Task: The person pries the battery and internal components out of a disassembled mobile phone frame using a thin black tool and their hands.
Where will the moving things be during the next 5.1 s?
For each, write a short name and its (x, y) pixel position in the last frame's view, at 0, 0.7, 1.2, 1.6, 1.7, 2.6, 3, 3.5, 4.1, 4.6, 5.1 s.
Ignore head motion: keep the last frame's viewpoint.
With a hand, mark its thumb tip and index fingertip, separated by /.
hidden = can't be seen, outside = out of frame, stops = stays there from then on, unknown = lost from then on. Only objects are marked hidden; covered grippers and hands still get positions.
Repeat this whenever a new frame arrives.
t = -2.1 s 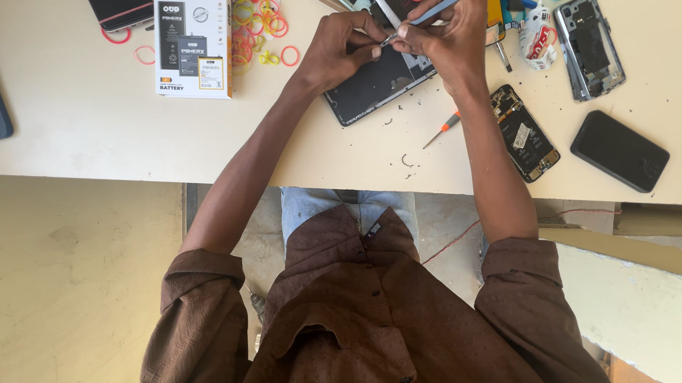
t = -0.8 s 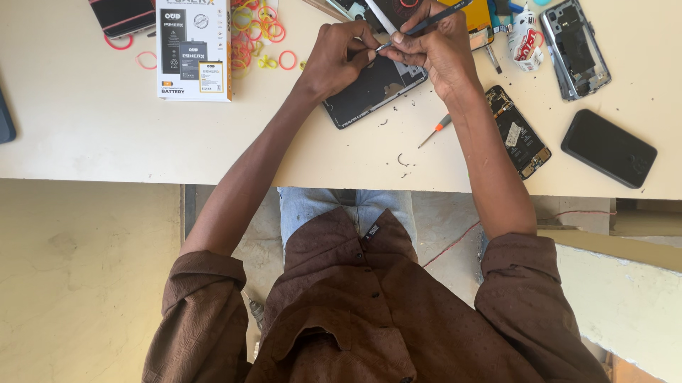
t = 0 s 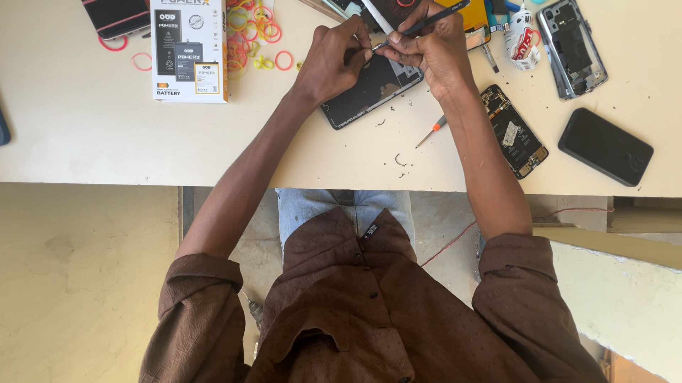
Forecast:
black phone frame: (372, 83) (373, 83) (372, 83) (371, 81) (371, 80) (371, 61) (370, 62) (370, 76) (370, 84) stops
thin black tweezers: (423, 24) (423, 26) (422, 24) (424, 22) (424, 21) (422, 53) (421, 55) (427, 40) stops
left hand: (364, 53)/(362, 44) (367, 55)/(365, 47) (364, 52)/(363, 43) (360, 45)/(358, 40) (360, 24)/(360, 34) (370, 46)/(367, 30) (370, 48)/(367, 34) (370, 53)/(365, 48) (369, 57)/(367, 56) stops
right hand: (393, 36)/(404, 31) (393, 39)/(403, 31) (392, 36)/(403, 30) (398, 32)/(409, 23) (393, 32)/(406, 24) (391, 41)/(405, 43) (391, 42)/(405, 43) (397, 36)/(413, 35) (397, 41)/(410, 38) (394, 44)/(407, 41) (394, 46)/(409, 44)

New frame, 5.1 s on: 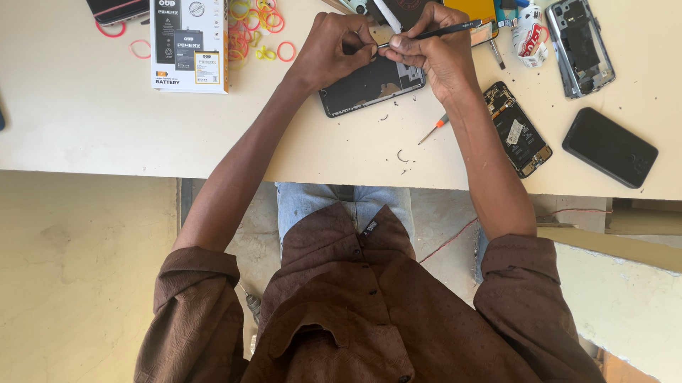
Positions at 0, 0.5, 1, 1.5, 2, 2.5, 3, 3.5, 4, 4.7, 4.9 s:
thin black tweezers: (430, 34) (431, 36) (433, 33) (434, 31) (434, 34) (433, 31) (427, 24) (427, 26) (430, 26) (439, 16) (442, 15)
right hand: (397, 39)/(412, 38) (395, 41)/(413, 41) (406, 35)/(417, 32) (405, 33)/(416, 31) (402, 35)/(414, 36) (398, 36)/(411, 34) (396, 36)/(409, 31) (398, 36)/(410, 31) (397, 35)/(408, 30) (409, 21)/(422, 20) (415, 20)/(427, 18)

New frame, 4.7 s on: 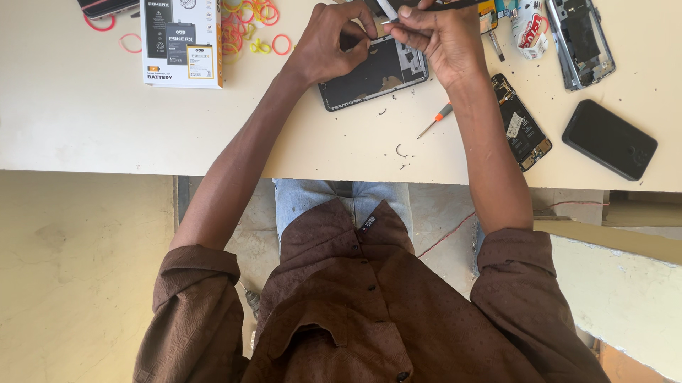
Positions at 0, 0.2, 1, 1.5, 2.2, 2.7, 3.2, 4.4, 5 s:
black phone frame: (374, 71) (375, 70) (412, 42) (406, 46) (408, 49) (414, 41) (353, 0) outside (352, 6)
thin black tweezers: (437, 7) (440, 6) (472, 14) (467, 18) (469, 21) (487, 12) (390, 61) hidden hidden
left hand: (365, 47)/(367, 34) (378, 45)/(362, 42) (385, 21)/(399, 9) (388, 19)/(396, 20) (388, 28)/(399, 21) (388, 43)/(395, 17) outside (373, 1)/outside (368, 11)/outside
right hand: (407, 12)/(419, 11) (412, 12)/(425, 9) outside outside/(446, 0) outside/(448, 2) outside (396, 100)/(406, 78) outside (386, 14)/(391, 15)

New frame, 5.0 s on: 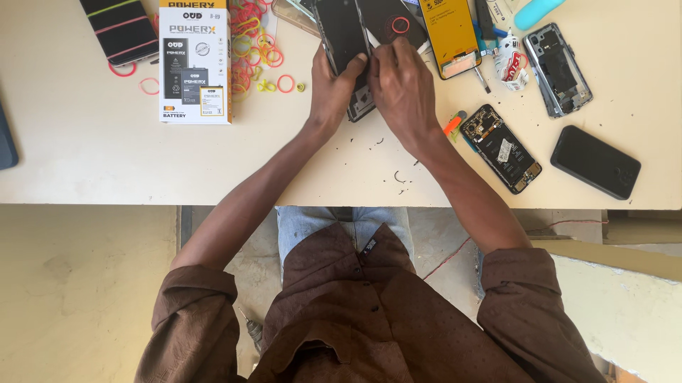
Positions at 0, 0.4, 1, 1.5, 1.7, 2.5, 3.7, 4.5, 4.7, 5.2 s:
black phone frame: (347, 51) (342, 58) (343, 59) (340, 56) (343, 58) (353, 71) (351, 76) (358, 86) (357, 81) (362, 70)
left hand: (362, 55)/(358, 44) (344, 48)/(345, 45) (309, 36)/(350, 38) (303, 28)/(359, 40) (304, 33)/(364, 47) (318, 60)/(356, 49) (315, 69)/(355, 55) (319, 77)/(364, 63) (311, 71)/(376, 66) (315, 74)/(353, 46)
right hand: (378, 57)/(382, 58) (372, 69)/(375, 65) (375, 67)/(379, 66) (400, 52)/(398, 55) (388, 48)/(393, 65) (387, 62)/(392, 83) (383, 70)/(393, 90) (404, 77)/(409, 104) (403, 85)/(406, 91) (411, 70)/(419, 93)

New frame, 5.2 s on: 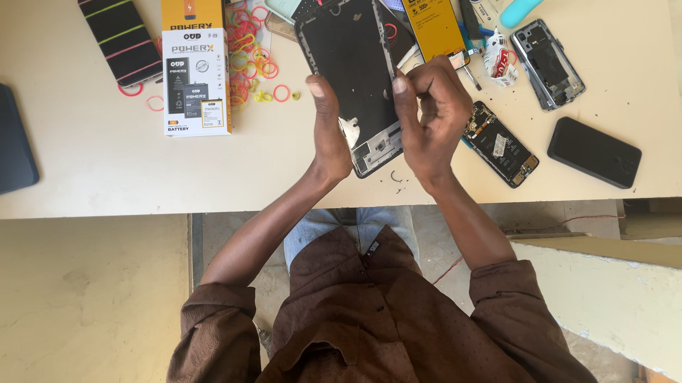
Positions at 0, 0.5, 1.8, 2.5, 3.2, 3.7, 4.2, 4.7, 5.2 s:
black phone frame: (353, 81) (341, 86) (321, 81) (329, 90) (328, 91) (331, 95) (333, 97) stops
thin black tweezers: hidden hidden (384, 82) (439, 65) (400, 141) (407, 143) (404, 149) (400, 156) (393, 156)
left hand: (308, 87)/(345, 58) (293, 85)/(357, 67) (338, 75)/(341, 61) (360, 94)/(347, 58) (367, 100)/(360, 79) (372, 104)/(365, 82) (372, 105)/(367, 86) (373, 107)/(372, 90) (369, 106)/(366, 86)
right hand: (398, 78)/(407, 100) (394, 93)/(388, 89) (408, 104)/(408, 98) (417, 72)/(427, 57) (381, 119)/(386, 119) (384, 122)/(393, 126) (381, 122)/(388, 128) (379, 130)/(384, 134) (375, 125)/(379, 139)

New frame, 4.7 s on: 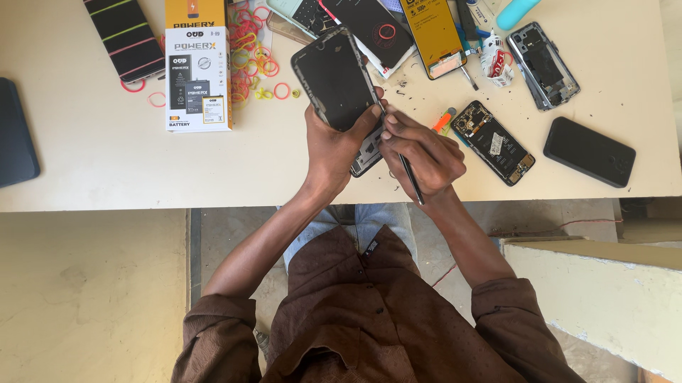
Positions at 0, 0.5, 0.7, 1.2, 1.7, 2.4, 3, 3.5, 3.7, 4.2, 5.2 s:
black phone frame: (340, 100) (339, 100) (342, 100) (343, 102) (346, 103) (351, 108) (353, 110) (353, 111) (352, 110) (365, 116) (357, 116)
thin black tweezers: (403, 160) (396, 159) (397, 161) (396, 163) (399, 163) (408, 160) (409, 163) (418, 159) (443, 156) (424, 135) (428, 140)
left hand: (377, 110)/(376, 92) (372, 109)/(369, 88) (372, 110)/(368, 82) (374, 111)/(370, 87) (378, 116)/(374, 81) (379, 119)/(377, 97) (363, 99)/(376, 101) (348, 84)/(378, 86) (333, 80)/(378, 88) (339, 93)/(372, 90) (320, 99)/(375, 99)
right hand: (382, 133)/(387, 137) (378, 128)/(382, 142) (379, 130)/(381, 142) (379, 137)/(378, 141) (381, 136)/(380, 143) (389, 135)/(391, 145) (390, 136)/(392, 147) (395, 128)/(399, 135) (422, 115)/(416, 111) (388, 121)/(387, 116) (404, 120)/(404, 124)

